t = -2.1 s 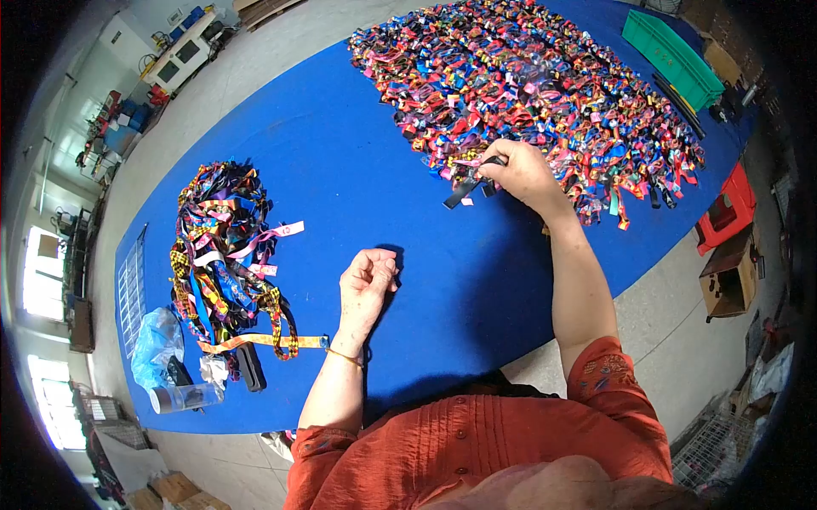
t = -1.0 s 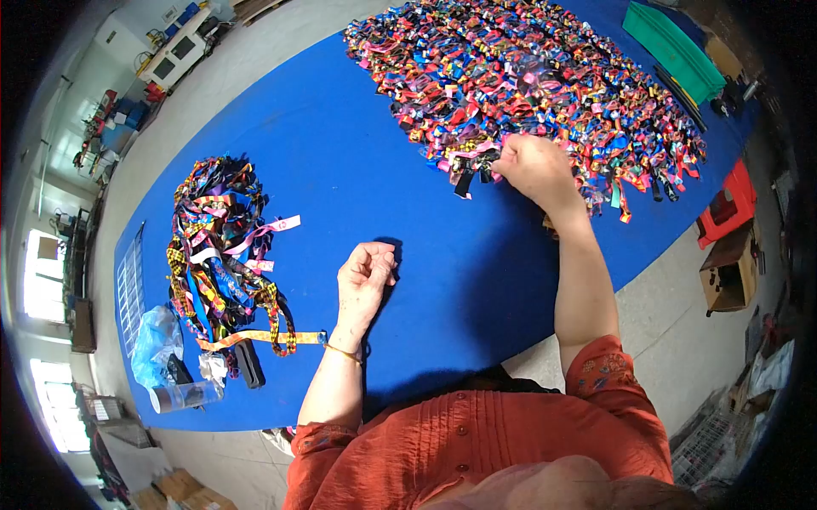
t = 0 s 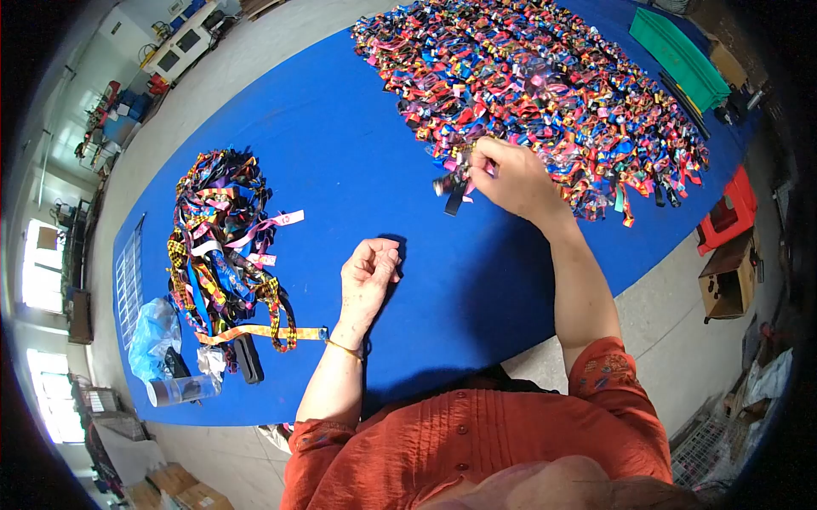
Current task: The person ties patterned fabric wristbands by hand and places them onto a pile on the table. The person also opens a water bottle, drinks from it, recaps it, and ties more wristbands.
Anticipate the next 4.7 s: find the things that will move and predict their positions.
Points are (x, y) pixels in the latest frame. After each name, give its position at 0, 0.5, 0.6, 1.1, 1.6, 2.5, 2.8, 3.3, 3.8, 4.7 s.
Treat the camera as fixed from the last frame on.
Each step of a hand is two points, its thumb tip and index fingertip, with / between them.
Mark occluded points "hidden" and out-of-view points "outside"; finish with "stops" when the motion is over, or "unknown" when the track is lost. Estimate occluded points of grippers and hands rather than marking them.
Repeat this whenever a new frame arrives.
black patterned wristband: (456, 181) (395, 247) (396, 245) (398, 253) (445, 210) (475, 173) (475, 173) (469, 179) (463, 186) (463, 186)
left hand: (395, 253)/(396, 246) (409, 261)/(402, 238) (401, 259)/(398, 243) (404, 258)/(403, 249) (422, 273)/(415, 244) (422, 271)/(422, 254) (421, 270)/(422, 254) (416, 269)/(421, 262) (414, 271)/(417, 268) (414, 276)/(412, 272)
right hand: (479, 168)/(485, 167) (418, 248)/(423, 239) (417, 247)/(423, 233) (418, 256)/(423, 245) (462, 198)/(465, 197) (493, 164)/(505, 146) (496, 160)/(502, 146) (444, 189)/(441, 189) (421, 240)/(421, 234) (412, 237)/(435, 236)

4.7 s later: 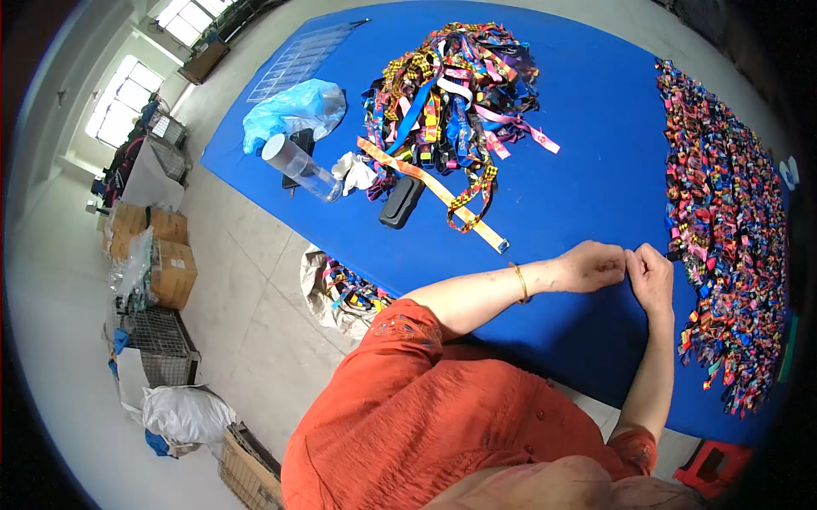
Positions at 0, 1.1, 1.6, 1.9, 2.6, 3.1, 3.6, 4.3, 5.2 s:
black glasses case: (401, 201) (401, 201) (401, 201) (401, 201) (406, 193) (381, 202) (378, 210) stops
clear plastic water bottle: (309, 173) (309, 173) (309, 173) (309, 173) (309, 173) (309, 173) (309, 173) (330, 171) (437, 263)
gray bottle cap: (278, 150) (278, 150) (278, 150) (278, 150) (278, 150) (278, 150) (278, 150) (295, 147) (547, 243)
left hand: (619, 279)/(618, 275) (440, 470)/(462, 448) (351, 404)/(394, 363) (416, 408)/(430, 374) (412, 216)/(391, 190) (377, 222)/(366, 200) (326, 186)/(291, 186) (362, 172)/(344, 164) (538, 306)/(543, 264)
right hand: (631, 252)/(643, 267) (629, 243)/(639, 261) (630, 244)/(638, 262) (632, 244)/(639, 261) (632, 243)/(640, 261) (633, 245)/(641, 262) (634, 244)/(641, 262) (633, 247)/(641, 264) (532, 291)/(575, 208)

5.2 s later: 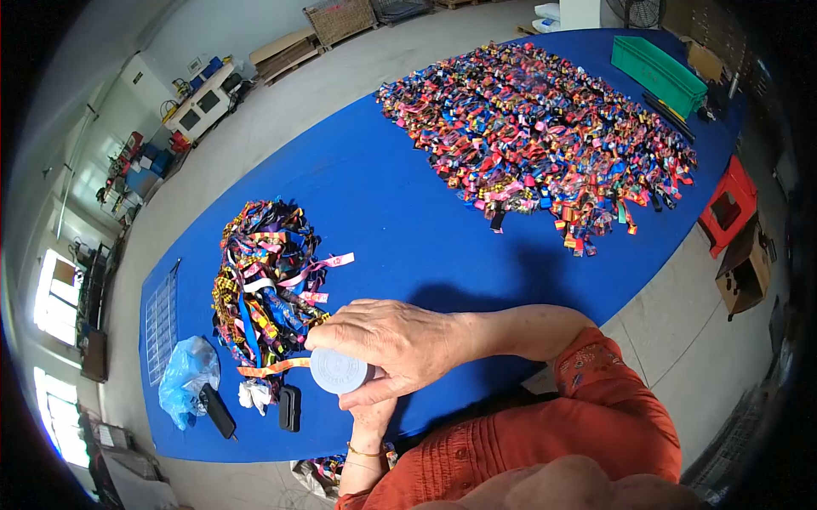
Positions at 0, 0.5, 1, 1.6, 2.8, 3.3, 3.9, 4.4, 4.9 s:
clear plastic water bottle: (326, 420) (407, 415) (438, 420) (389, 430) (283, 466) (339, 439) (382, 413) (373, 408) (354, 430)
gray bottle cap: (340, 365) (407, 375) (330, 301) (311, 318) (319, 291) (327, 286) (306, 338) (302, 445) (276, 497)
left hand: (410, 382)/(387, 356) (442, 423)/(435, 384) (442, 418)/(418, 367) (391, 399)/(356, 365) (279, 384)/(194, 364) unknown
right hand: (352, 401)/(317, 342) (458, 421)/(338, 377) (336, 306)/(326, 279) (335, 314)/(322, 282) (331, 308)/(323, 247) (337, 308)/(329, 236) (371, 321)/(355, 209) (378, 446)/(322, 331) (324, 497)/(294, 409)

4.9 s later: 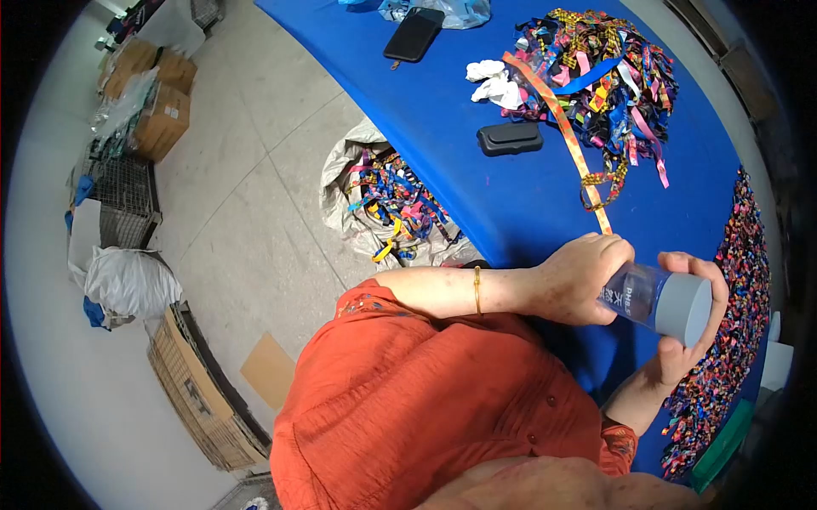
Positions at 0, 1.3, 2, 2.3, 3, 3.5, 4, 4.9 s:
clear plastic water bottle: (637, 295) (634, 272) (619, 260) (601, 177) (471, 72) (472, 62) (487, 73) (487, 73)
gray bottle cap: (683, 309) (689, 282) (688, 274) (618, 149) (471, 33) (469, 21) (497, 26) (497, 26)
left hand: (609, 307)/(626, 265) (627, 294)/(638, 253) (628, 290)/(637, 243) (617, 200)/(613, 177) (504, 88)/(475, 65) (502, 78)/(477, 58) (473, 75)/(447, 70) (717, 344)/(722, 329)
right hand: (667, 356)/(701, 255) (671, 321)/(728, 252) (672, 310)/(726, 248) (685, 272)/(717, 238) (678, 261)/(683, 247) stops

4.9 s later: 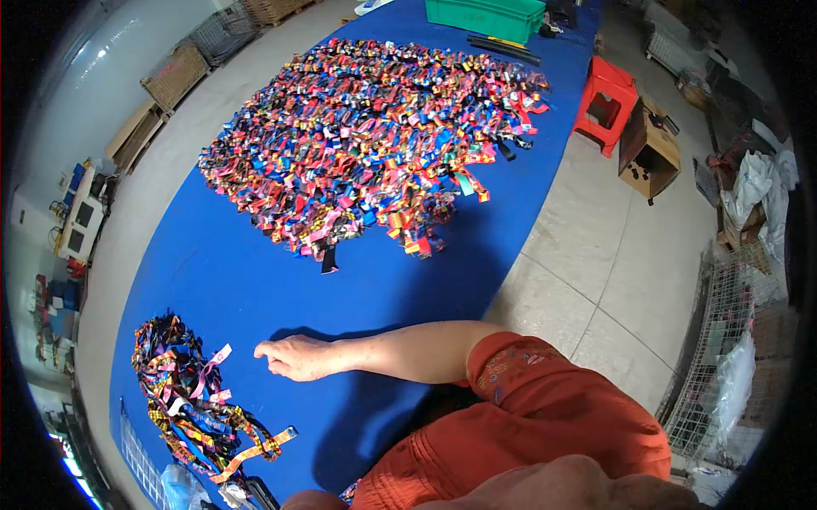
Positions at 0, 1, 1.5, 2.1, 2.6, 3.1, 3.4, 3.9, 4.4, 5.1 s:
yellow and black checkered wristband: (257, 436) (257, 436) (257, 436) (257, 436) (236, 418) (266, 395) (262, 376) (235, 390) (228, 369) (188, 453)
left hand: (265, 452)/(251, 448) (269, 426)/(255, 425) (199, 491)/(189, 492) (220, 453)/(217, 452) (246, 421)/(247, 428) (303, 382)/(298, 383) (272, 380)/(272, 370) (259, 380)/(263, 372) (251, 384)/(258, 383) (209, 430)/(212, 439)
right hand: (274, 369)/(260, 355) (274, 370)/(261, 357) (272, 363)/(257, 353) (268, 362)/(255, 352) (269, 362)/(257, 351) (271, 366)/(253, 363) (275, 372)/(264, 373) (257, 361)/(252, 361) (262, 307)/(261, 309) (262, 334)/(260, 329)

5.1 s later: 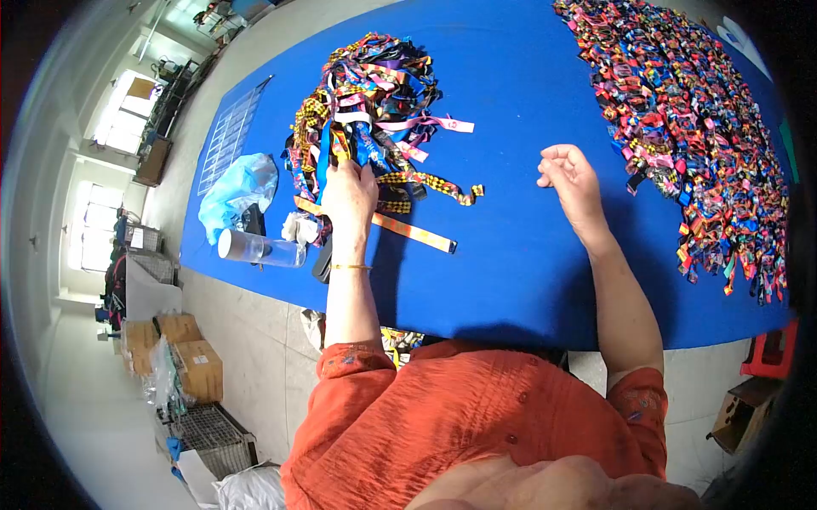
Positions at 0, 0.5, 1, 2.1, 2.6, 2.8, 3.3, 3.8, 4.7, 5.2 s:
blue patterned wristband: (366, 145) (367, 139) (459, 227) (545, 207) (533, 207) (531, 188) (533, 173) (534, 170) (529, 175) (525, 177)
left hand: (368, 166)/(359, 175) (380, 158)/(370, 164) (555, 256)/(543, 252) (494, 158)/(491, 149) (514, 180)/(523, 169) (510, 171)/(514, 169) (521, 180)/(527, 187) (514, 177)/(515, 177) (518, 191)/(533, 182) (524, 181)/(524, 192)
right hand: (544, 160)/(544, 154) (539, 167)/(537, 159) (518, 227)/(499, 206) (565, 156)/(554, 161) (534, 181)/(532, 188) (541, 183)/(526, 184) (542, 177)/(521, 160) (539, 177)/(520, 156) (530, 182)/(515, 163) (526, 193)/(512, 173)

